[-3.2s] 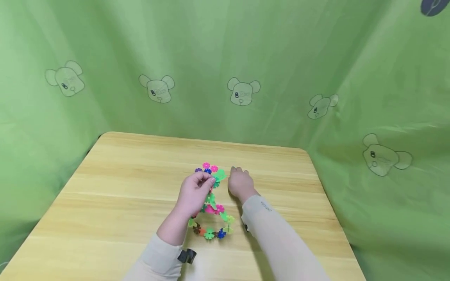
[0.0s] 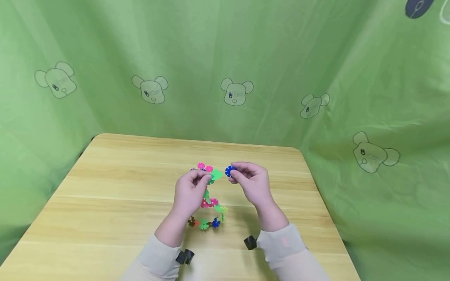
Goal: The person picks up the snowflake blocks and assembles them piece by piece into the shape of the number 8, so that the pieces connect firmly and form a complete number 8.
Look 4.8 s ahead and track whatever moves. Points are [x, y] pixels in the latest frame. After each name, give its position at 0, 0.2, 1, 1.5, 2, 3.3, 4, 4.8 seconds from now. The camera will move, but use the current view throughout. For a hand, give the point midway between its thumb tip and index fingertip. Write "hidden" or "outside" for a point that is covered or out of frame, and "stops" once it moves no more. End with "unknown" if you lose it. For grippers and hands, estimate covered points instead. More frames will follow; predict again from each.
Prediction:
blue snowflake block: [230, 171] [227, 173] [227, 177] [225, 178] [222, 178] [210, 172] stops
green snowflake block: hidden hidden hidden hidden hidden [226, 178] [235, 184] [220, 168]
right hand: [242, 169] [240, 171] [238, 174] [237, 175] [235, 176] [236, 180] [246, 183] [233, 168]

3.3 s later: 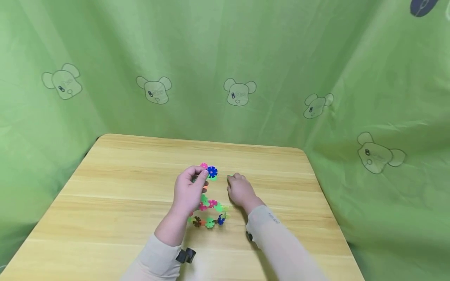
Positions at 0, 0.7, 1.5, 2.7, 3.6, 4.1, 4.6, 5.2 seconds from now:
multicolored snowflake block chain: [207, 205] [207, 205] [209, 205] [210, 214] [215, 211] [213, 209] [210, 208] [210, 204]
blue snowflake block: [212, 172] [212, 172] [211, 169] [211, 175] [205, 172] stops
green snowflake block: [229, 178] [238, 184] [222, 168] [218, 174] [211, 168] [209, 166] [210, 167] [213, 168]
green snowflake block: hidden hidden hidden hidden [214, 176] [223, 187] [229, 194] [229, 166]
right hand: [239, 180] [249, 183] [236, 168] [231, 173] [227, 181] [234, 189] [239, 194] [239, 168]

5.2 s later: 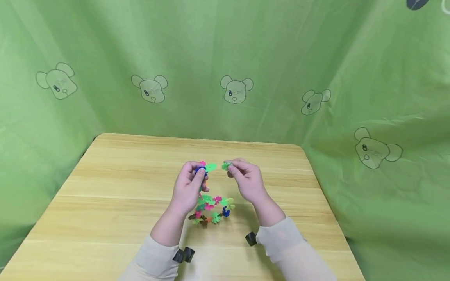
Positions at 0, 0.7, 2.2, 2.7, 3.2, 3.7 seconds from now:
blue snowflake block: [201, 171] [202, 172] [188, 174] [181, 173] [183, 174] [185, 177]
green snowflake block: [226, 165] [222, 171] [209, 169] [200, 166] [202, 167] [204, 169]
orange snowflake block: [203, 184] [203, 184] [203, 184] [203, 184] [224, 193] [229, 194]
right hand: [237, 167] [236, 168] [232, 164] [217, 190] [233, 193] [237, 193]

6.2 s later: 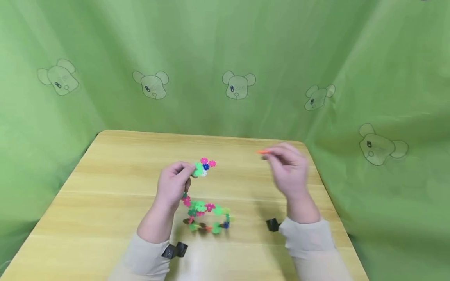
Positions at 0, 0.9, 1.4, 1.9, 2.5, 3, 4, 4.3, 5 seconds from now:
multicolored snowflake block chain: [201, 207] [214, 211] [210, 207] [204, 206] [203, 207] [203, 205] [207, 204] [206, 205] [211, 206]
green snowflake block: [198, 169] [212, 173] [211, 175] [197, 173] [195, 174] [196, 173] [199, 172] [199, 173] hidden
orange snowflake block: hidden [216, 177] [216, 173] [199, 168] [197, 168] [198, 168] [211, 173] [212, 176] [216, 177]
pink snowflake block: [212, 163] [212, 163] [212, 163] [212, 163] [212, 163] [217, 165] [227, 169] [224, 173] [225, 174]
left hand: [209, 170] [220, 173] [221, 169] [208, 165] [207, 166] [208, 165] [220, 171] [222, 173] [226, 172]

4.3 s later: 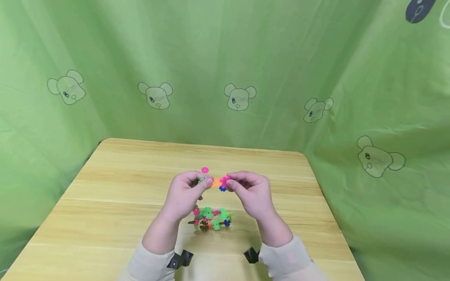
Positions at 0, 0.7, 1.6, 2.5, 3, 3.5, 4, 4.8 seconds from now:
multicolored snowflake block chain: [207, 212] [212, 214] [208, 211] [209, 213] [210, 216] [208, 217] [201, 220] [200, 215]
blue snowflake block: hidden hidden hidden [188, 208] [188, 212] [185, 212] [177, 213] hidden
green snowflake block: [201, 180] hidden [190, 184] hidden hidden hidden hidden hidden
orange snowflake block: [215, 183] [219, 184] hidden hidden hidden hidden hidden [187, 186]
pink snowflake block: [226, 181] [227, 182] [210, 178] [207, 178] [208, 180] [204, 183] [194, 180] [195, 180]
blue snowflake block: [223, 188] [223, 188] [223, 188] [221, 178] [217, 182] [214, 183] [206, 185] [206, 183]
white snowflake block: [204, 182] [204, 182] [204, 182] [204, 182] [204, 182] [204, 182] [204, 182] [225, 196]
left hand: [223, 181] [228, 180] [217, 177] [215, 177] [216, 179] [214, 180] [210, 181] [214, 182]
right hand: [239, 179] [239, 180] [233, 188] [236, 176] [231, 183] [232, 177] [224, 186] [235, 197]

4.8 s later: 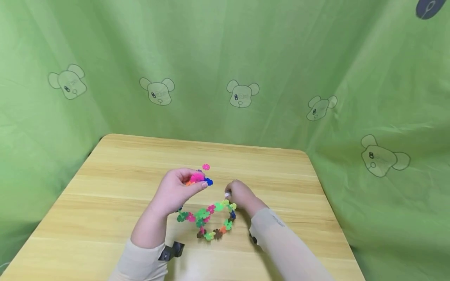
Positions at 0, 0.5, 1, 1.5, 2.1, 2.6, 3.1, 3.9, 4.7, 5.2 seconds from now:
multicolored snowflake block chain: [202, 213] [203, 214] [204, 213] [205, 212] [202, 212] [192, 212] [193, 211] [197, 209] [204, 211] [207, 216]
blue snowflake block: hidden hidden hidden hidden [175, 209] [165, 210] [166, 208] [171, 209] [179, 211] [189, 227]
pink snowflake block: [198, 178] [200, 180] [199, 181] [201, 184] [190, 180] [180, 178] [181, 177] [183, 179] [185, 177] [191, 195]
blue snowflake block: [208, 181] [211, 183] [210, 183] [212, 185] [202, 181] [192, 179] [192, 178] [194, 179] [199, 178] [197, 187]
white snowflake block: [228, 194] [231, 179] [224, 184] [223, 186] [214, 183] [203, 179] [203, 177] [206, 179] [211, 176] [208, 183]
yellow snowflake block: hidden hidden hidden hidden hidden hidden [213, 185] [227, 192] [217, 178] [213, 183]
left hand: [217, 181] [219, 184] [219, 183] [222, 188] [214, 183] [205, 179] [205, 177] [210, 179] [211, 174] [214, 181]
right hand: [237, 195] [239, 180] [232, 181] [232, 184] [233, 175] [218, 186] [224, 189] [238, 191] [230, 180] [227, 183]

